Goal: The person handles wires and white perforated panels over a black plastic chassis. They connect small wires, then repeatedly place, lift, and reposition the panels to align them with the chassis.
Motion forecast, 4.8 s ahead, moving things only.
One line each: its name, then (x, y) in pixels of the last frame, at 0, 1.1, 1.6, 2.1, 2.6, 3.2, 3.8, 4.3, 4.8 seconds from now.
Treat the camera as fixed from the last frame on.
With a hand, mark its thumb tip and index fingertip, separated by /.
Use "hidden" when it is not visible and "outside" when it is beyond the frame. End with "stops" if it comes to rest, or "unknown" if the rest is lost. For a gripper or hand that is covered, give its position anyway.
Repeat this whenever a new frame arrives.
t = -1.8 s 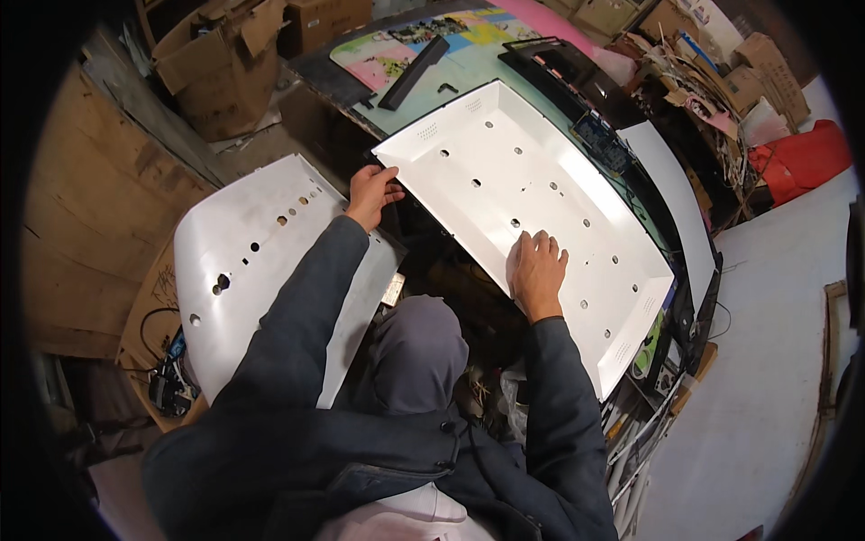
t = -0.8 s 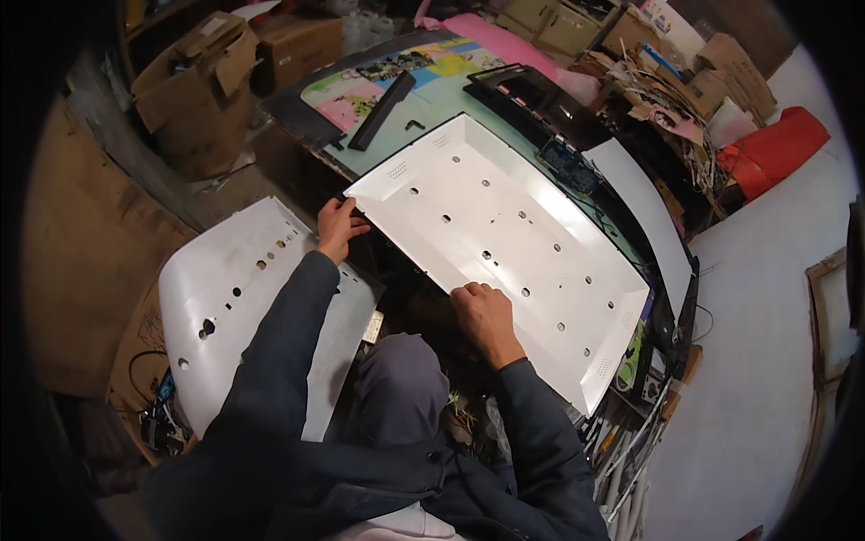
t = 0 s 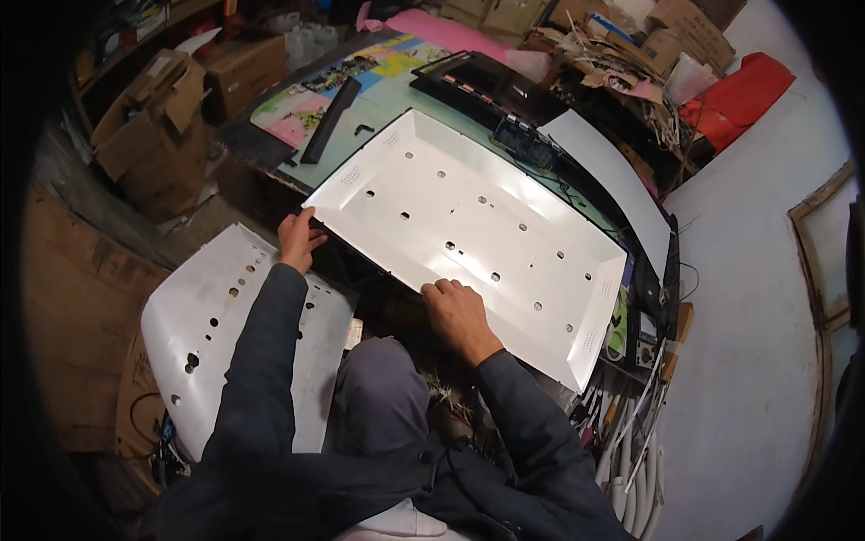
left hand: (313, 206)/(311, 214) (323, 212)/(322, 214) (326, 209)/(304, 191) (412, 244)/(412, 218) (409, 250)/(412, 222) (418, 287)/(422, 255) (413, 301)/(441, 274) (416, 301)/(447, 271) (459, 338)/(479, 320)
right hand: (433, 300)/(433, 295) (436, 302)/(433, 288) (439, 304)/(428, 282) (445, 307)/(436, 283) (440, 308)/(433, 285) (460, 321)/(474, 297) (553, 326)/(558, 321) (593, 285)/(592, 285) (591, 277)/(592, 279)

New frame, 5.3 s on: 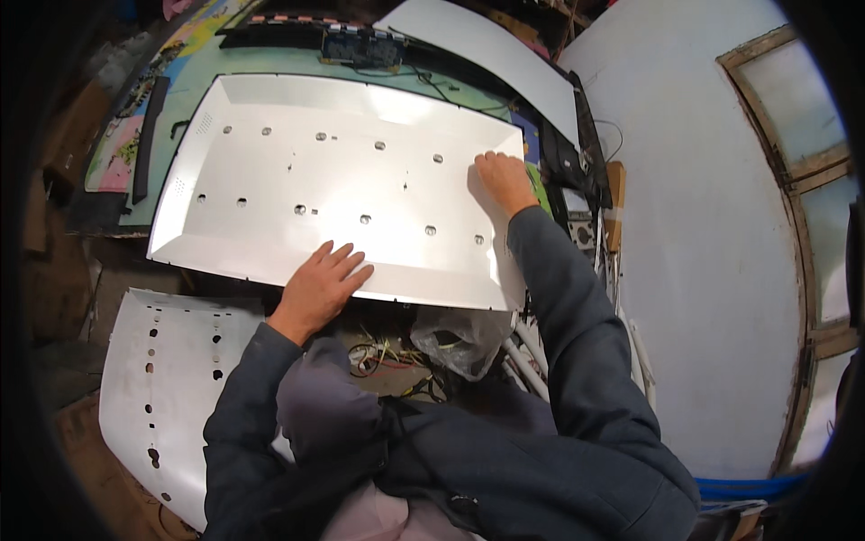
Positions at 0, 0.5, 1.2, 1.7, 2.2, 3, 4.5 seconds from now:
left hand: (349, 284)/(367, 266) (346, 282)/(366, 263) (353, 278)/(370, 253) (358, 274)/(372, 248) (309, 276)/(319, 247) (284, 276)/(303, 246) (302, 284)/(306, 260)
right hand: (487, 168)/(487, 168) (434, 180)/(435, 159) (402, 177)/(403, 147) (409, 184)/(407, 155) (455, 202)/(460, 175) (523, 245)/(531, 233) (529, 279)/(522, 287)

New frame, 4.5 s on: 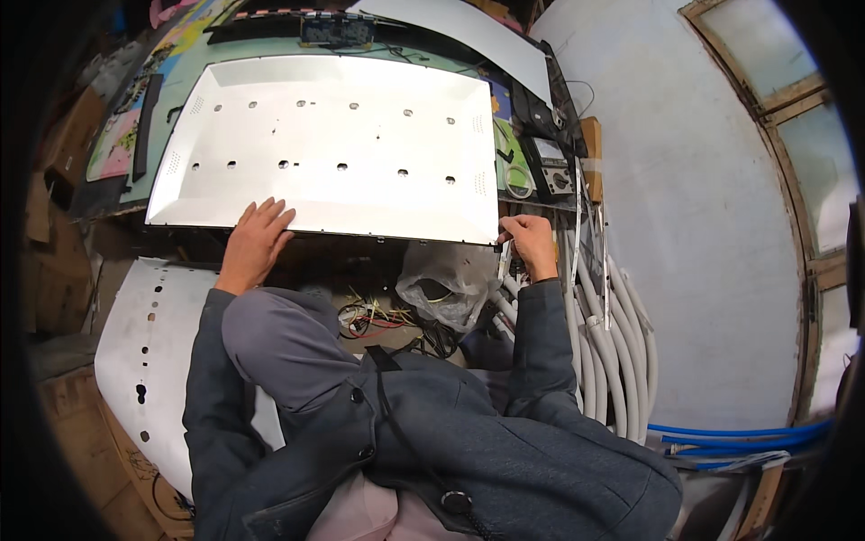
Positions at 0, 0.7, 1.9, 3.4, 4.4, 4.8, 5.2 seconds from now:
white reflector sheet with small round holes: (320, 134) (318, 131) (319, 134) (424, 89) (548, 151) (534, 134) (530, 136)
white reflector sheet with irregular torn holes: (176, 365) (176, 365) (176, 365) (176, 365) (188, 358) (193, 363) (192, 371)
left hand: (287, 234)/(291, 211) (292, 237)/(293, 214) (290, 233)/(293, 211) (241, 189)/(239, 165) (105, 339)/(92, 348) (110, 373)/(111, 399) (113, 371)/(109, 371)
right hand: (506, 220)/(502, 230) (505, 225)/(499, 230) (511, 221)/(502, 219) (625, 131)/(622, 120) (598, 270)/(624, 267) (585, 210)/(611, 197) (555, 195)/(575, 174)

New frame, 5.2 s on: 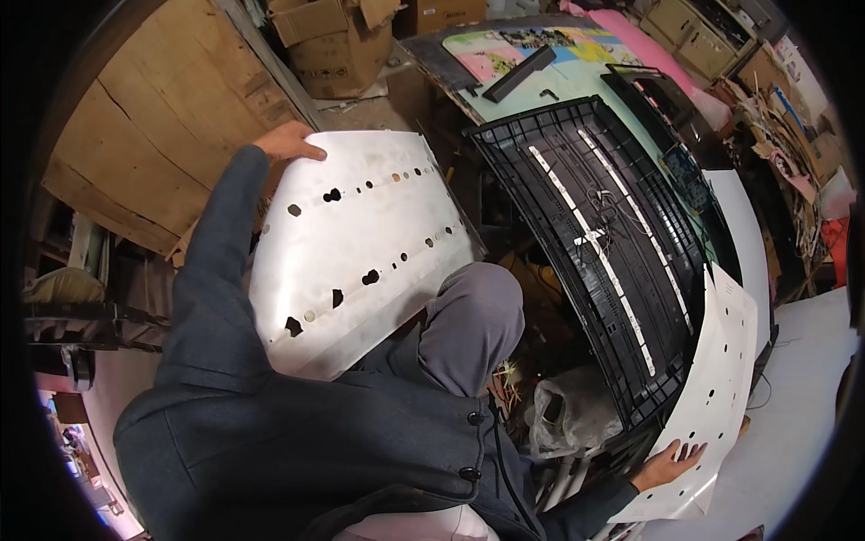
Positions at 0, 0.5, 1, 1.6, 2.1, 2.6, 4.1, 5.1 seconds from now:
white reflector sheet with small round holes: (712, 390) (712, 403) (712, 403) (712, 403) (712, 403) (723, 420) (725, 405) (725, 405)
white reflector sheet with irregular torn holes: (365, 235) (343, 114) (782, 88) (628, 255) (630, 270) (653, 288) (629, 259) (621, 248)
left hand: (323, 154)/(316, 149) outside (560, 19)/(616, 23) (539, 253)/(558, 254) (536, 256)/(555, 257) (543, 248)/(564, 248) (499, 174)/(516, 165) (507, 132)/(497, 134)
right hand: (682, 443)/(705, 444) (673, 399)/(697, 388) (698, 345)/(698, 326) (712, 423)/(694, 395) (690, 400)/(682, 397) (677, 416)/(689, 409) (692, 377)/(694, 381) (694, 376)/(697, 378)

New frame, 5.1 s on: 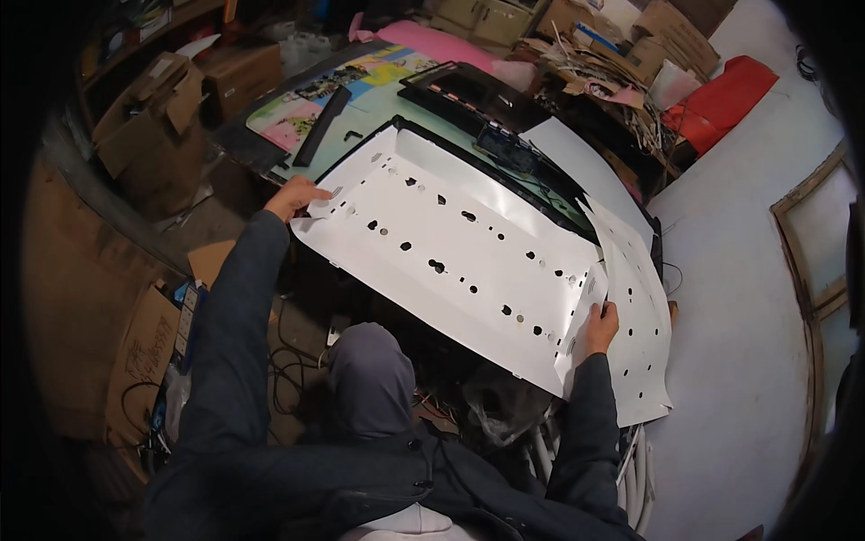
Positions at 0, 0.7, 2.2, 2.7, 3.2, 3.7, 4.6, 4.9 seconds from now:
white reflector sheet with irregular torn holes: (464, 249) (464, 234) stops
left hand: (325, 190)/(318, 194) (326, 180)/(326, 180) (316, 183)/(317, 177) (316, 183)/(316, 175) (308, 182)/(310, 171) (305, 181)/(311, 169) (308, 189)/(304, 184) (310, 191)/(305, 187)
right hand: (596, 304)/(600, 304) (593, 295)/(599, 295) (580, 312)/(590, 295) (579, 314)/(582, 305) (575, 316)/(584, 305) (574, 317)/(583, 306) (580, 315)/(593, 303) (582, 317)/(594, 304)

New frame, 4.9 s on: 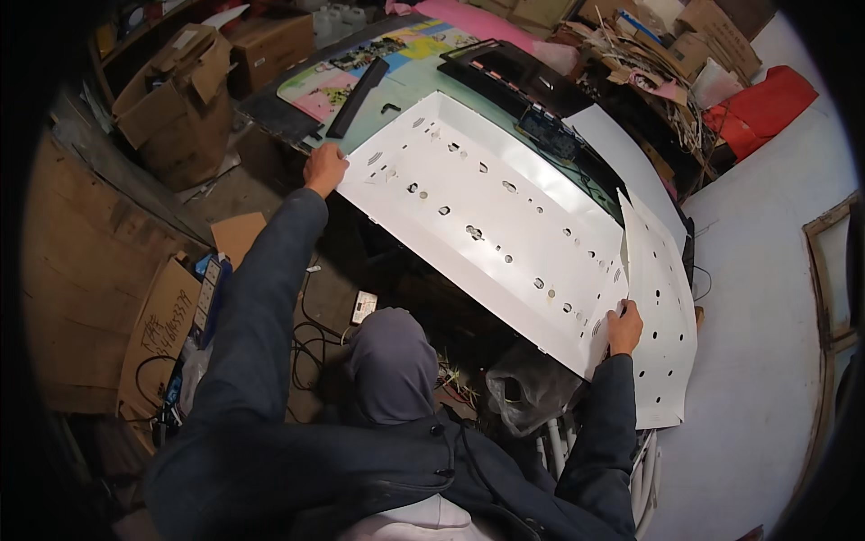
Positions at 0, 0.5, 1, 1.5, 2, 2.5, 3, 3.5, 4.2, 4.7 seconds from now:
white reflector sheet with irregular torn holes: (503, 216) (501, 217) (502, 217) (503, 217) (468, 202) (453, 234) (490, 298) (565, 307) (701, 215) (685, 176)
left hand: (345, 163)/(339, 158) (345, 163)/(339, 159) (347, 156)/(340, 154) (361, 114)/(353, 112) (257, 78)/(256, 80) (324, 323)/(343, 290) (566, 456)/(599, 429) (384, 89)/(392, 72) (423, 174)/(427, 174) (392, 38)/(395, 39)
right hand: (612, 314)/(625, 302) (611, 313)/(623, 302) (610, 312)/(623, 300) (616, 310)/(627, 296) (603, 281)/(609, 265) (578, 182)/(577, 167) (603, 321)/(579, 275) (636, 324)/(699, 211) (795, 299)/(810, 268) (808, 298)/(820, 277)

